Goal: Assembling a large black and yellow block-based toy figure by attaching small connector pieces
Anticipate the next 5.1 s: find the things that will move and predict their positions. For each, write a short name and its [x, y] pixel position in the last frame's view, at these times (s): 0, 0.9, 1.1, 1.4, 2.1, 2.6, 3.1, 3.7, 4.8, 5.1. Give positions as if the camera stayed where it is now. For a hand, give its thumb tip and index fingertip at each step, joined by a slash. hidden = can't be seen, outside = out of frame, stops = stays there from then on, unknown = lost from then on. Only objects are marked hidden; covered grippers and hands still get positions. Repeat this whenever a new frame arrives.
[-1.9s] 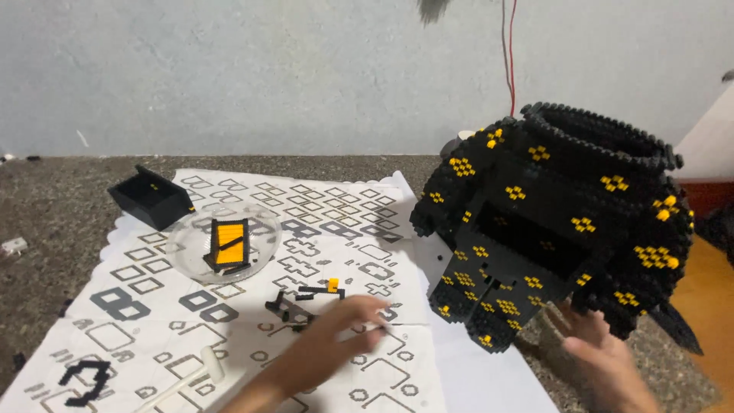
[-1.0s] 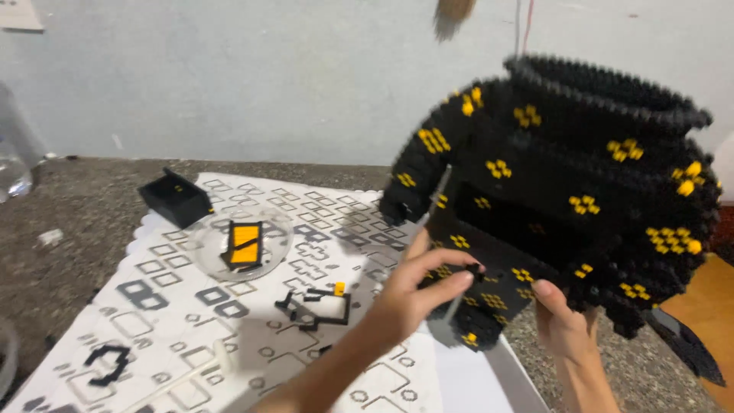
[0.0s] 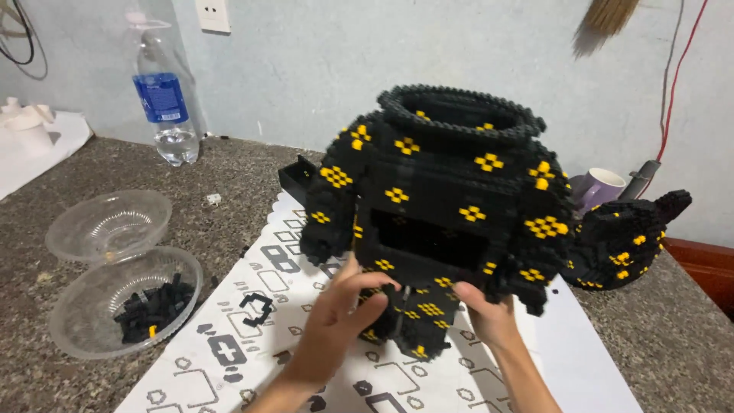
large black and yellow block figure body: [436, 218] [392, 225] [398, 235] stops
small black block connector piece: [390, 290] [351, 304] [361, 312] [352, 320] [447, 331] [435, 340] [442, 336] [432, 330] stops
left hand: [381, 295]/[395, 287] [346, 312]/[359, 297] [352, 318]/[362, 303] [348, 333]/[352, 314] [446, 337]/[442, 336] [435, 353]/[431, 335] [284, 317]/[289, 310] [274, 308]/[261, 277] [286, 305]/[293, 303] [291, 308]/[286, 321]
right hand: [455, 285]/[468, 249] [422, 293]/[441, 282] [435, 301]/[438, 283] [441, 321]/[449, 281] [469, 340]/[480, 357] [448, 335]/[440, 324] [451, 323]/[446, 318] [442, 321]/[433, 322] [443, 321]/[435, 315] [444, 322]/[436, 314]

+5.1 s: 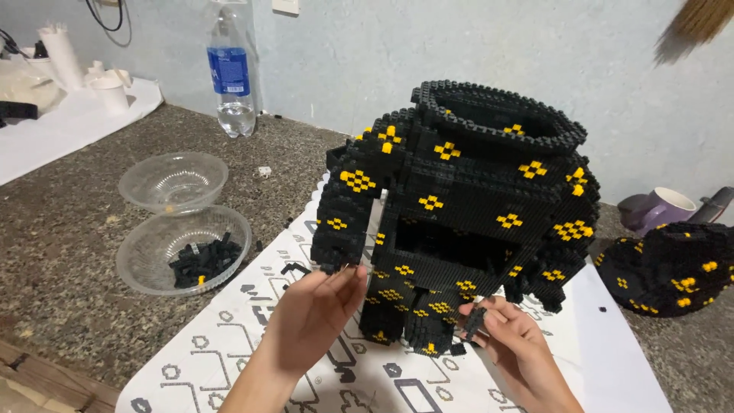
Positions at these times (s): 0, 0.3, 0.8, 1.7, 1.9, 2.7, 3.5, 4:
large black and yellow block figure body: [464, 216] [464, 216] [464, 216] [464, 216] [464, 216] [464, 216] [464, 216] [448, 209]
small black block connector piece: [473, 321] [473, 321] [509, 311] [506, 311] [480, 315] [477, 318] [499, 320] hidden
left hand: [335, 275]/[330, 285] [333, 271]/[365, 262] [338, 263]/[350, 251] [361, 283]/[344, 257] [360, 276]/[346, 251] [408, 326]/[413, 318] [350, 258]/[310, 198] [334, 217]/[323, 196]
right hand: [486, 314]/[477, 306] [484, 312]/[473, 302] [517, 311]/[518, 307] [514, 309]/[519, 307] [489, 309]/[481, 297] [485, 311]/[494, 306] [497, 310]/[511, 322] [489, 313]/[512, 316]

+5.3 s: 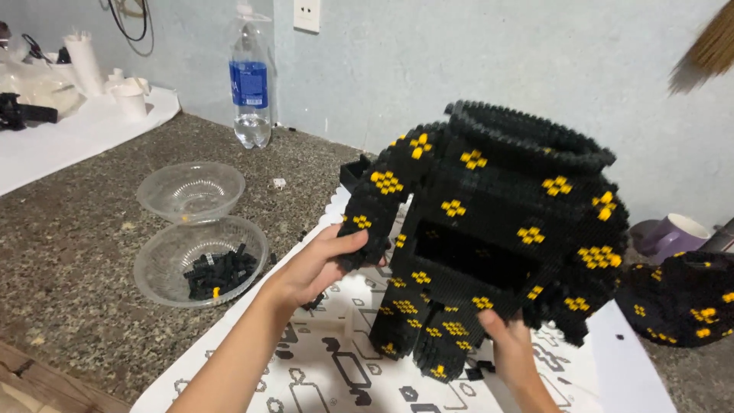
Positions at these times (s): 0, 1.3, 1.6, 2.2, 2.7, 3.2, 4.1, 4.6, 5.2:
large black and yellow block figure body: [487, 232] [488, 226] [474, 230] [482, 260] [457, 243] [452, 242] [459, 234] stops
small black block connector piece: hidden hidden hidden hidden hidden hidden [369, 348] [357, 313] [358, 306]
left hand: [367, 236]/[381, 227] [372, 229]/[384, 236] [371, 211]/[389, 211] [427, 307]/[428, 256] [372, 248]/[388, 231] [367, 233]/[376, 226] [351, 343]/[360, 331] [354, 318]/[358, 308] [357, 300]/[359, 291]
right hand: [486, 309]/[492, 287] [478, 302]/[490, 271] [451, 308]/[464, 293] [406, 330]/[446, 311] [362, 357]/[435, 326] [404, 383]/[431, 338] [364, 367]/[386, 348] [364, 333]/[372, 314] [374, 316]/[381, 298]

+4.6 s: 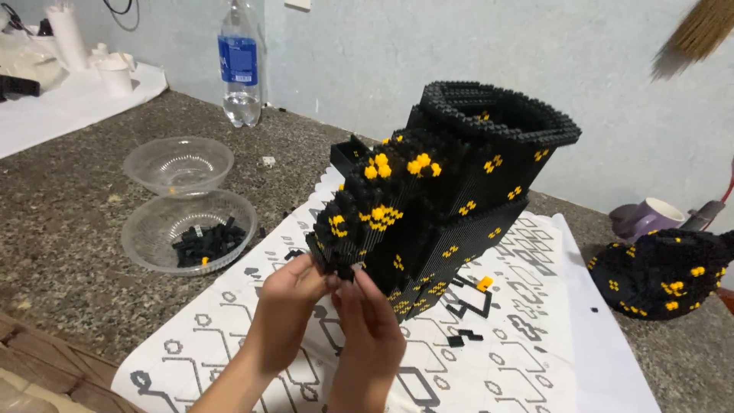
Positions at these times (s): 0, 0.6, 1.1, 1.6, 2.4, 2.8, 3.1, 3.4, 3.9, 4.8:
left hand: [340, 276]/[344, 268] [344, 263]/[345, 255] [348, 260]/[354, 251] [344, 262]/[345, 251] [341, 270]/[346, 258] [340, 264]/[335, 264] [322, 235]/[341, 231] [317, 195]/[309, 202] [334, 218]/[355, 231] [325, 211]/[316, 217]
right hand: [349, 291]/[358, 276] [359, 274]/[367, 260] [360, 278]/[366, 264] [360, 276]/[365, 261] [357, 282]/[367, 264] stops

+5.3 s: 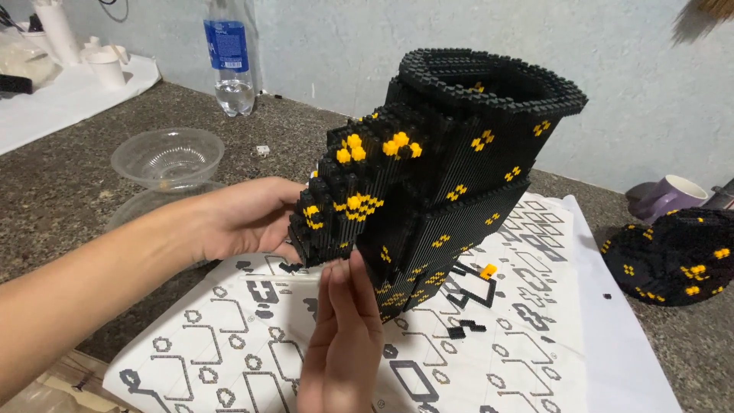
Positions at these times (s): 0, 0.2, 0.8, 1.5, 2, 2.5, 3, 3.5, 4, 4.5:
left hand: [325, 204]/[333, 220] [327, 204]/[338, 217] [322, 208]/[328, 220] [316, 210]/[335, 227] [316, 209]/[326, 221] [316, 214]/[334, 229] [326, 208]/[355, 238] [323, 213]/[352, 245] stops
right hand: [339, 279]/[354, 257] [342, 276]/[354, 256] [344, 274]/[357, 259] [360, 254]/[349, 253] [354, 251]/[349, 252] [341, 276]/[343, 265] [359, 272]/[355, 250] [359, 246]/[352, 275] [358, 245]/[346, 266] [356, 248]/[347, 265]

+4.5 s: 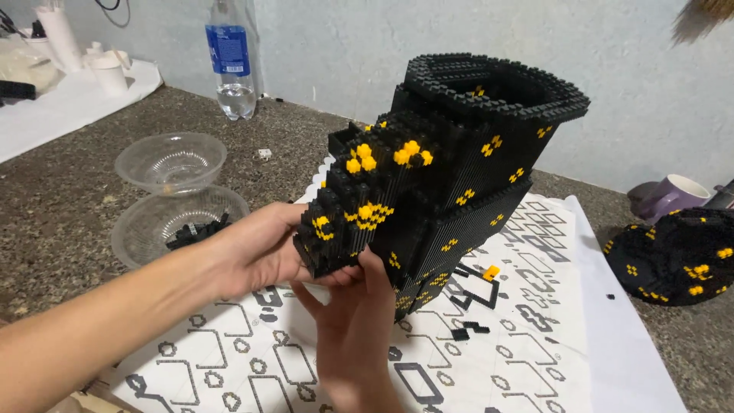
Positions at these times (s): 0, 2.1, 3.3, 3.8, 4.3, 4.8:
large black and yellow block figure body: [438, 190] hidden [465, 216] stops
left hand: [331, 220]/[355, 246] [369, 328]/[359, 302] [362, 333]/[355, 284] [362, 330]/[362, 286] [371, 334]/[370, 285] [375, 335]/[370, 286]

